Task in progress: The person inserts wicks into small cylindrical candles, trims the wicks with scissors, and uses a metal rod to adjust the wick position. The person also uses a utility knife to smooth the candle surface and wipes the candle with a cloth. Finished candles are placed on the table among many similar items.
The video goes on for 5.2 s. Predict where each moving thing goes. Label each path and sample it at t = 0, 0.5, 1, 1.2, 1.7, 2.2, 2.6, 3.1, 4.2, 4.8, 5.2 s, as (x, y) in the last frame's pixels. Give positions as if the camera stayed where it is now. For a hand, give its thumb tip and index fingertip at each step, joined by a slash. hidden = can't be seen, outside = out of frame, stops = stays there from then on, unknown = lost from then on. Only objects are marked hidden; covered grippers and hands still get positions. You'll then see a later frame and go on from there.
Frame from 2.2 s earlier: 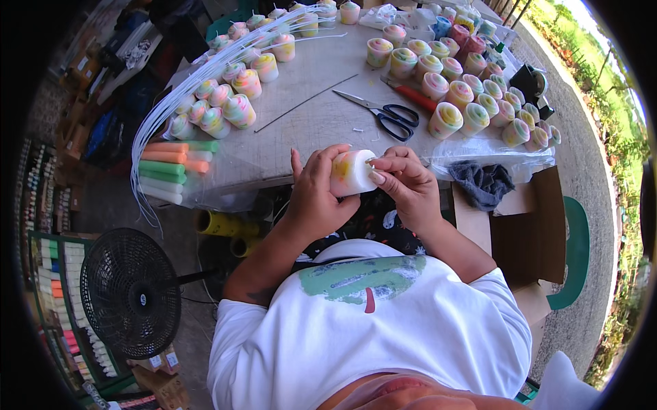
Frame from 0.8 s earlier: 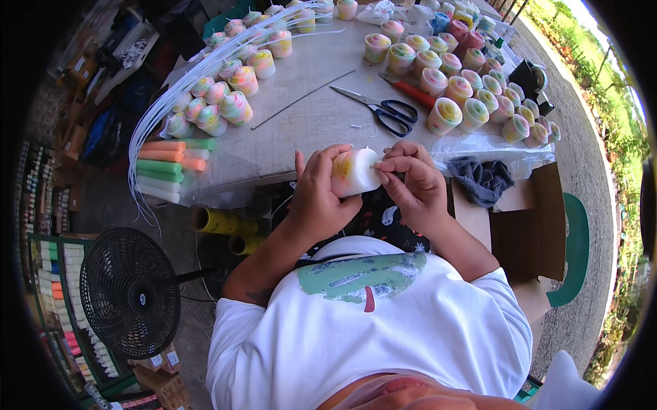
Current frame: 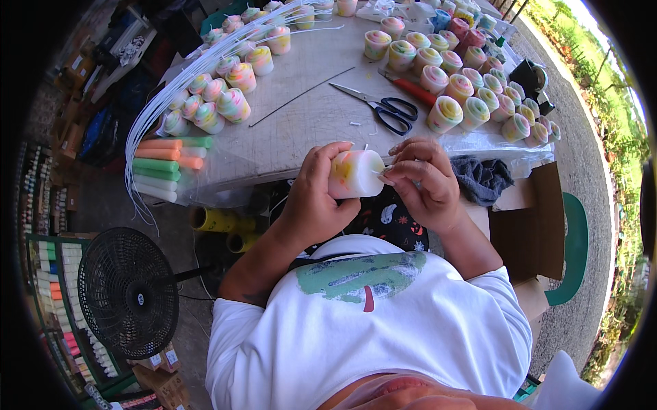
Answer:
pastel swirl candle: (355, 174) (356, 177) (356, 177) (356, 176) (364, 186) (347, 175) (326, 166) (322, 167) (345, 162) (355, 167) (351, 167)
dark blue-handled scissors: (378, 106) (378, 106) (378, 106) (378, 106) (378, 106) (378, 106) (381, 104) (382, 106) (440, 156) (431, 157) (506, 181)
long white wick: (386, 168) (387, 167) (384, 171) (384, 162) (384, 171) (360, 169) (331, 157) (327, 159) hidden hidden hidden
left hand: (350, 192)/(347, 143) (351, 190)/(348, 143) (352, 191)/(348, 144) (354, 193)/(351, 148) (365, 211)/(365, 163) (354, 200)/(346, 156) (342, 188)/(317, 153) (339, 190)/(318, 154) (351, 177)/(343, 142) (356, 182)/(351, 146) (354, 184)/(347, 148)
right hand: (385, 181)/(388, 172) (384, 179)/(391, 170) (382, 177)/(388, 170) (386, 177)/(389, 167) (387, 182)/(387, 176) (395, 127)/(392, 121) (401, 120)/(408, 111) (410, 122)/(413, 117) (409, 177)/(426, 146) (407, 190)/(420, 163) (423, 183)/(442, 153)

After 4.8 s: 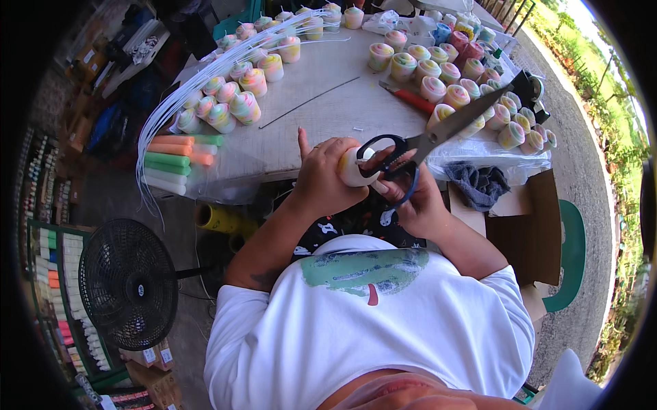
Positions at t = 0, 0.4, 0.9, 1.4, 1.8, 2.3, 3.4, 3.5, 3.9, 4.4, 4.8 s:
pastel swirl candle: (355, 167) (351, 166) (336, 150) (335, 121) (341, 113) (341, 113) (288, 70) stops
pastel swirl candle: (441, 117) (441, 117) (441, 117) (441, 117) (441, 117) (441, 117) (441, 117) (441, 117) (441, 117) (441, 117) (431, 107)
dark blue-handled scissors: (419, 149) (486, 168) (431, 152) (383, 178) (364, 183) (355, 151) (399, 121) stops
long white wick: hidden hidden hidden hidden (307, 142) (322, 107) (262, 154) (272, 144) (367, 146) (419, 187) (440, 188)
left hand: (356, 182)/(352, 148) (354, 183)/(349, 149) (332, 171)/(331, 129) (324, 126)/(330, 103) (319, 130)/(312, 123) (319, 108)/(314, 107) (267, 154)/(268, 151) (275, 153)/(274, 149) (361, 156)/(359, 153) (416, 142)/(409, 115) (424, 94)/(424, 95)
right hand: (402, 184)/(412, 158) (416, 177)/(432, 149) (406, 175)/(409, 154) (391, 191)/(371, 203) (373, 186)/(354, 209) (359, 145)/(349, 175) (292, 102)/(291, 70) (294, 154)/(282, 127) (367, 172)/(360, 164) (473, 157)/(461, 151) (466, 158)/(463, 145)

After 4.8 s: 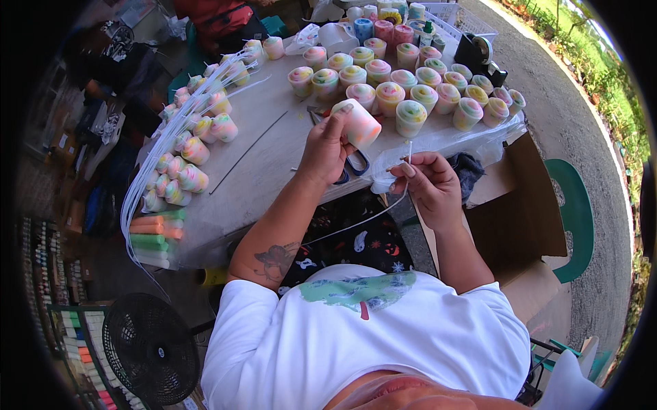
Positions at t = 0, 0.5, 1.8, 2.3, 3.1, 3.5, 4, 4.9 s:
pastel swirl candle: (356, 123) (279, 156) (275, 158) (272, 154) (274, 156) (287, 159) (280, 157) (292, 159)
long white wick: (385, 210) (329, 228) (320, 225) (318, 222) (320, 219) (320, 218) (322, 214) (325, 221)
left hand: (345, 111)/(352, 110) (239, 147)/(276, 139) (253, 150)/(275, 139) (249, 149)/(269, 137) (264, 152)/(269, 143) (284, 156)/(278, 146) (275, 151)/(271, 145) (293, 156)/(282, 146)
right hand: (407, 168)/(401, 153) (319, 184)/(318, 175) (314, 181)/(308, 172) (314, 181)/(317, 173) (318, 181)/(319, 172) (322, 181)/(321, 174) (327, 181)/(326, 171) (327, 182)/(323, 174)

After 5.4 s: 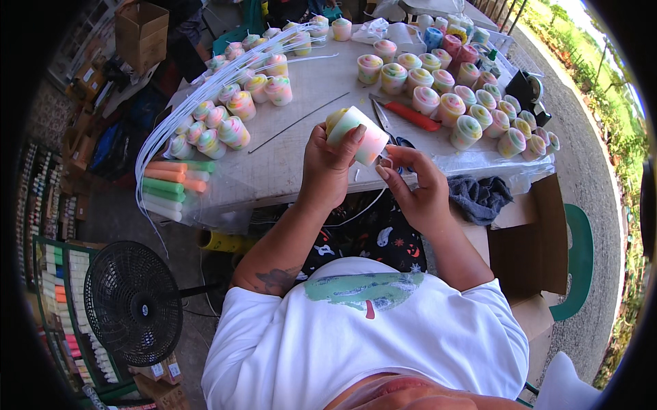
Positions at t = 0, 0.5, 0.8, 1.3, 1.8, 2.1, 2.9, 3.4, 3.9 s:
pastel swirl candle: (358, 135) (357, 134) (359, 135) (363, 137) (361, 137) (362, 136) (363, 162) (355, 167) (358, 169)
long white wick: (373, 202) (383, 223) (382, 221) (382, 218) (381, 209) (381, 209) (373, 146) (364, 123) (357, 141)
left hand: (358, 129)/(348, 121) (356, 127)/(347, 120) (358, 127)/(349, 120) (365, 132)/(353, 122) (362, 132)/(349, 123) (365, 133)/(351, 124) (379, 179)/(362, 129) (371, 185)/(351, 138) (372, 188)/(355, 141)
right hand: (383, 168)/(391, 158) (388, 166)/(391, 159) (389, 166)/(391, 158) (392, 166)/(390, 157) (389, 166)/(393, 157) (391, 166)/(392, 158) (386, 156)/(383, 142) (370, 139)/(371, 121) (362, 138)/(366, 138)

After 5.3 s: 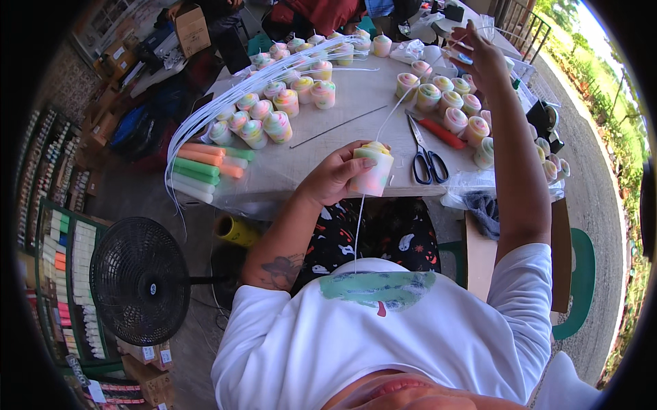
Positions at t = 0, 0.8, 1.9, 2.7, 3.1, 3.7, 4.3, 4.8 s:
pastel swirl candle: (371, 169) (366, 156) (378, 133) stops
long white wick: (390, 115) (368, 114) (350, 104) (357, 103) stops
left hand: (367, 159)/(382, 147) (352, 141)/(376, 137) (141, 394)/(90, 386) outside outside outside outside outside
right hand: (463, 25)/(449, 34) (376, 87)/(369, 97) (382, 187)/(373, 176) (390, 177)/(387, 169) (392, 175)/(388, 162) stops

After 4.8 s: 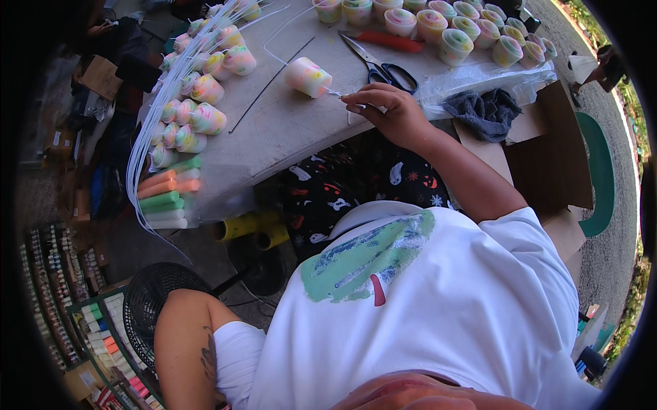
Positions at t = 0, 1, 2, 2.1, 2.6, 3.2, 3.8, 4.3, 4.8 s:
pastel swirl candle: (308, 78) (308, 85) (317, 110) (304, 106) (321, 103) (325, 97) (329, 98) (317, 95) (310, 96)
long white wick: (273, 54) (308, 31) (316, 33) (301, 40) (293, 50) (297, 45) (296, 47) (284, 51) (267, 55)
left hand: outside (320, 104)/(303, 59) (333, 137)/(295, 82) (325, 129)/(286, 80) (338, 123)/(305, 75) (348, 118)/(309, 73) (352, 120)/(315, 74) (330, 115)/(297, 67) (319, 113)/(293, 66)
right hand: (355, 111)/(343, 102) (346, 91)/(332, 69) (325, 76)/(314, 63) (336, 73)/(326, 56) (344, 115)/(342, 101) (352, 105)/(339, 88) (346, 99)/(340, 86) (361, 98)/(353, 89) (364, 105)/(347, 90)

